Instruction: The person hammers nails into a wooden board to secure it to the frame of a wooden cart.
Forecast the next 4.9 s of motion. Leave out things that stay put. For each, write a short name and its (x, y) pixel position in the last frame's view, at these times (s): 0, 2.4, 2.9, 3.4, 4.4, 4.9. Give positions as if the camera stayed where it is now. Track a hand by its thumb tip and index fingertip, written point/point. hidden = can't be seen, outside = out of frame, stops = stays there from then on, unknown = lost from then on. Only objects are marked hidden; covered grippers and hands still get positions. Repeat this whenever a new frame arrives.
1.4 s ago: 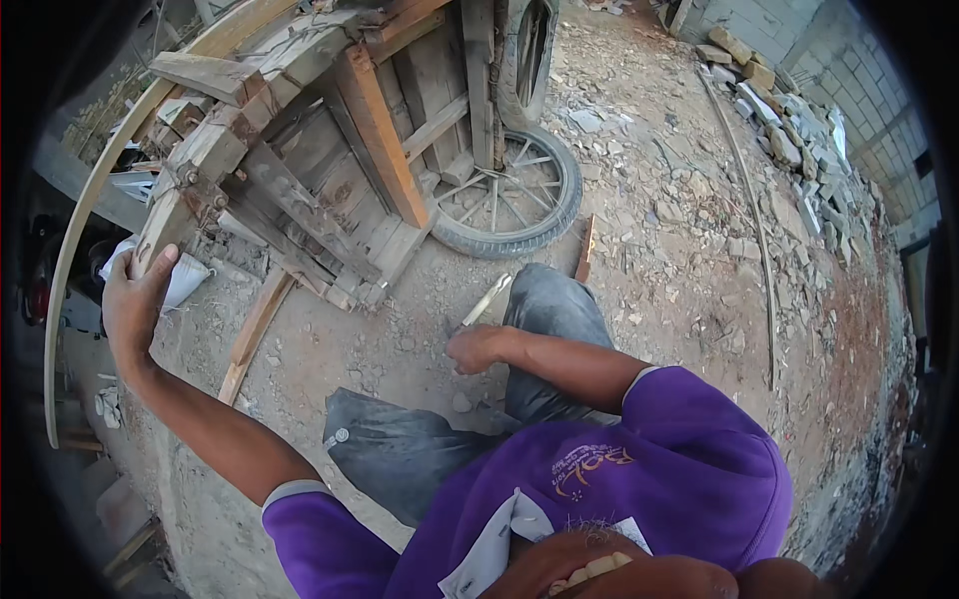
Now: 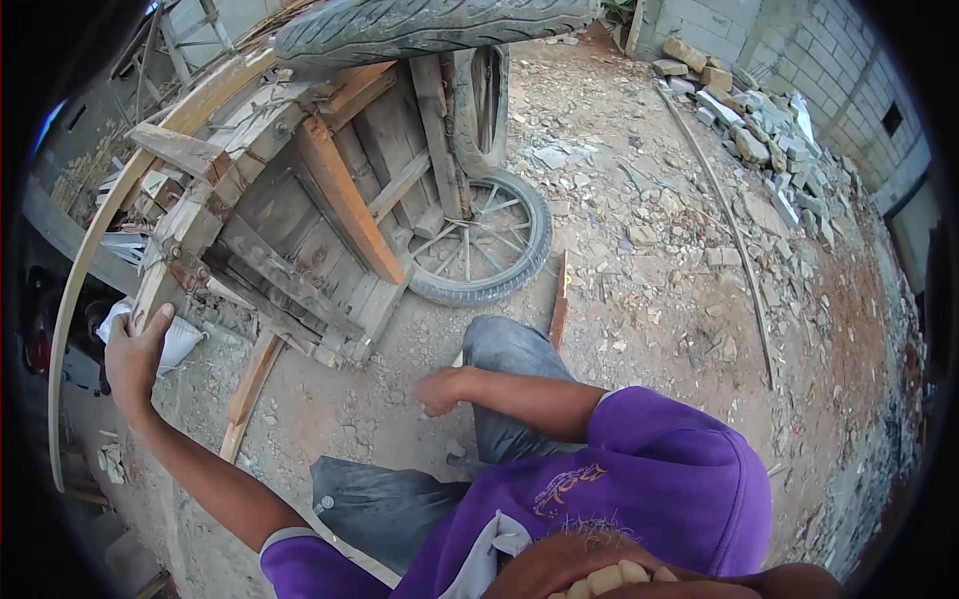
small metal nail: hidden hidden (333, 543) (253, 477) hidden hidden
left hand: (166, 308)/(134, 321) (314, 541)/(322, 550) (331, 540)/(326, 536) (267, 486)/(263, 481) (79, 341)/(91, 340) unknown

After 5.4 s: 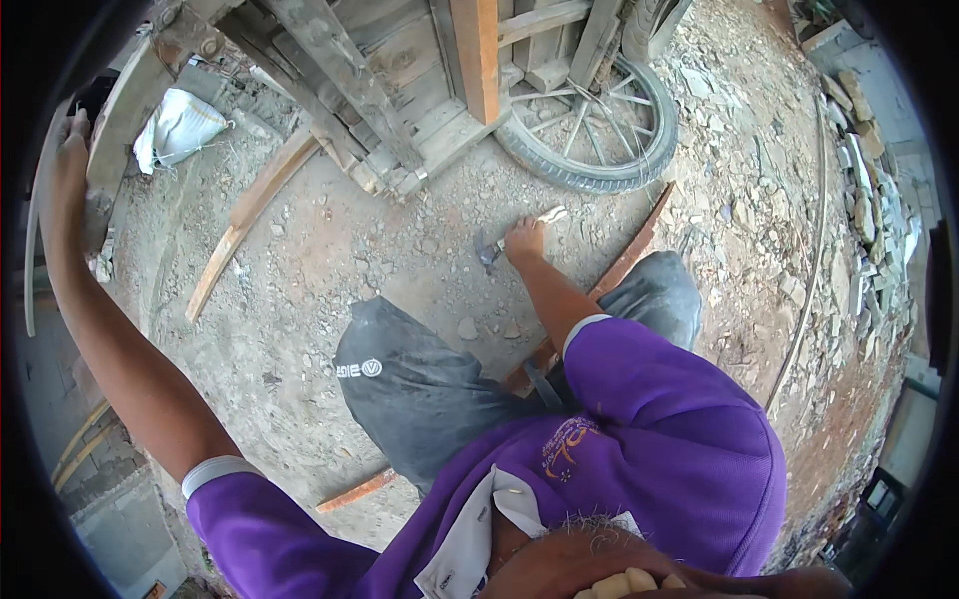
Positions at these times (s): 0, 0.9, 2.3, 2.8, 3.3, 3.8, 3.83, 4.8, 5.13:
claw hammer with white handle: (521, 234) (669, 239) (706, 280) (596, 124) (534, 117) (546, 83) (548, 67) (555, 81) (555, 136)
right hand: (511, 233)/(513, 229) (658, 260)/(663, 255) (693, 292)/(694, 292) (577, 126)/(576, 133) (542, 95)/(540, 97) (524, 62)/(528, 66) (523, 58)/(527, 61) (529, 81)/(538, 84) (524, 138)/(526, 146)

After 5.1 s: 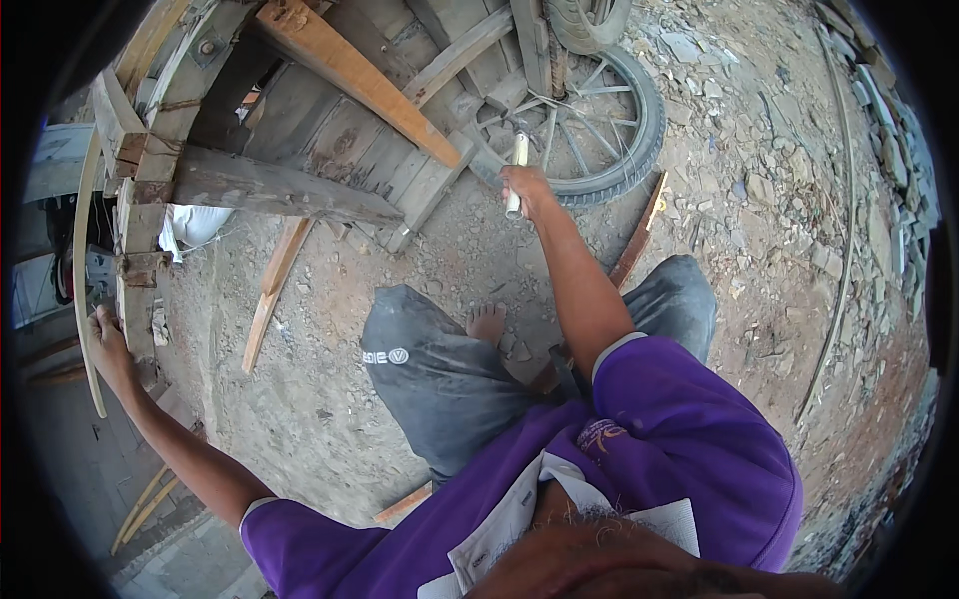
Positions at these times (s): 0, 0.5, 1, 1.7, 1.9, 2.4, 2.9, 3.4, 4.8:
claw hammer with white handle: (518, 165) (606, 150) (636, 187) (634, 176) (618, 163) (584, 138) (547, 127) (525, 113) (564, 123)
left hand: (101, 307)/(113, 319) (99, 310)/(111, 326) (95, 311)/(109, 325) (491, 23)/(493, 19) (497, 24)/(498, 22) (493, 37)/(501, 29) (491, 40)/(503, 35) stops
right hand: (498, 168)/(502, 175) (592, 141)/(596, 151) (631, 171)/(622, 185) (630, 160)/(620, 173) (613, 152)/(603, 166) (576, 134)/(571, 137) (541, 120)/(533, 131) (518, 112)/(515, 122) (563, 112)/(553, 121)

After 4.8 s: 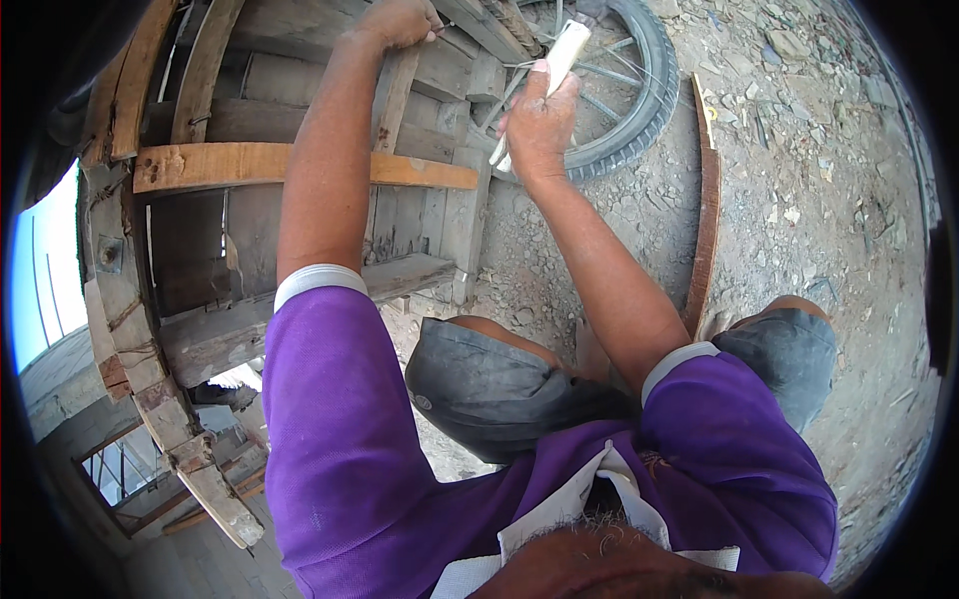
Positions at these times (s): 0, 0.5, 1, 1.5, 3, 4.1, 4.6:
claw hammer with white handle: (551, 75) (493, 88) (555, 71) (610, 91) (491, 98) (483, 90) (474, 87)
left hand: (424, 42)/(432, 33) (419, 48)/(424, 40) (410, 42)/(424, 33) (40, 253)/(51, 252) (137, 283)/(116, 224) (138, 267)/(124, 222) (136, 265)/(126, 217)
right hand: (541, 63)/(539, 80) (483, 89)/(496, 100) (535, 73)/(543, 86) (588, 89)/(600, 94) (479, 99)/(480, 116) (513, 80)/(513, 98) (460, 87)/(465, 108)

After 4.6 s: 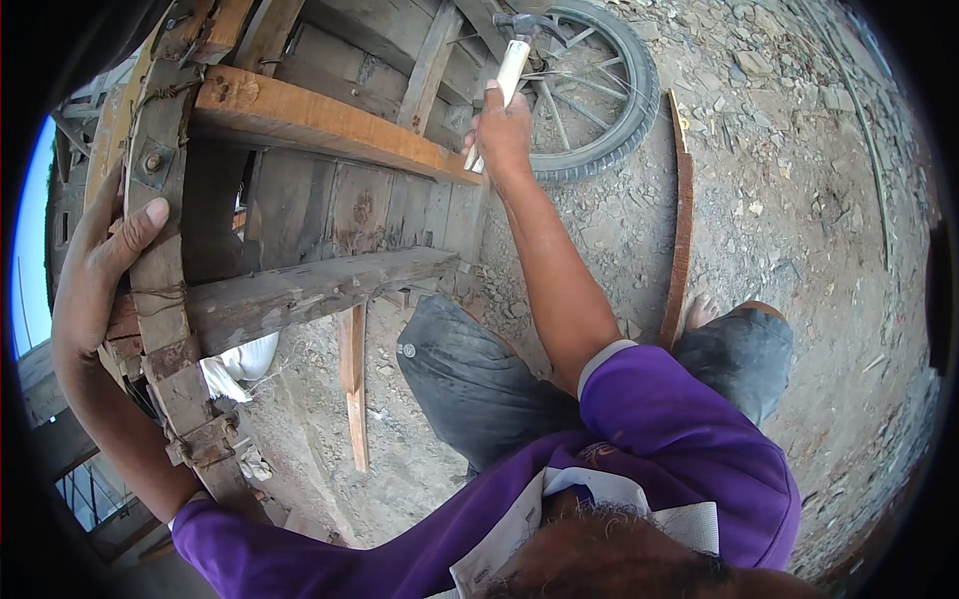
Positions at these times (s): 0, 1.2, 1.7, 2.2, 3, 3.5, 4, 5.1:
claw hammer with white handle: (503, 85) (580, 80) (541, 91) (493, 88) (501, 96) (614, 90) (505, 87) (486, 107)
left hand: (161, 198)/(141, 158) (145, 225)/(126, 180) (153, 214)/(135, 174) (151, 223)/(121, 180) (145, 226)/(107, 186) (149, 216)/(124, 177) (141, 227)/(110, 187) (156, 219)/(126, 178)
right hand: (493, 83)/(491, 103) (573, 68)/(557, 84) (522, 86)/(514, 103) (497, 85)/(491, 109) (487, 92)/(479, 116) (587, 75)/(566, 90) (498, 81)/(491, 107) (472, 107)/(475, 133)

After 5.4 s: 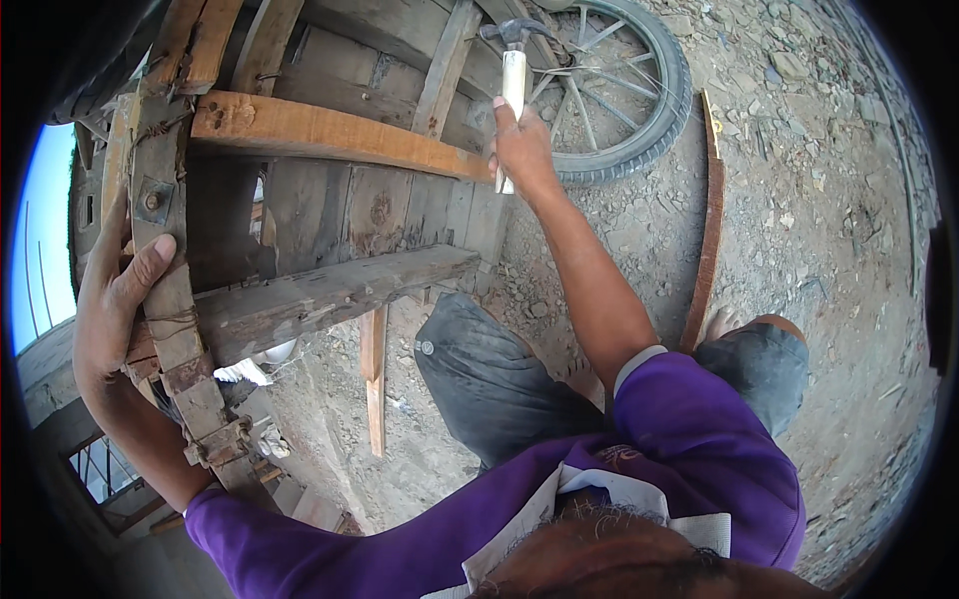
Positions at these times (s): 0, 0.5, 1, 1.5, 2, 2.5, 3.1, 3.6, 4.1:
claw hammer with white handle: (511, 97) (549, 95) (506, 96) (621, 88) (510, 97) (551, 89) (518, 95) (636, 101) (515, 91)
right hand: (504, 100)/(505, 124) (527, 96)/(519, 116) (499, 100)/(507, 122) (593, 78)/(574, 96) (494, 100)/(496, 121) (532, 85)/(523, 106) (504, 96)/(503, 121) (626, 84)/(604, 100) (499, 97)/(503, 117)

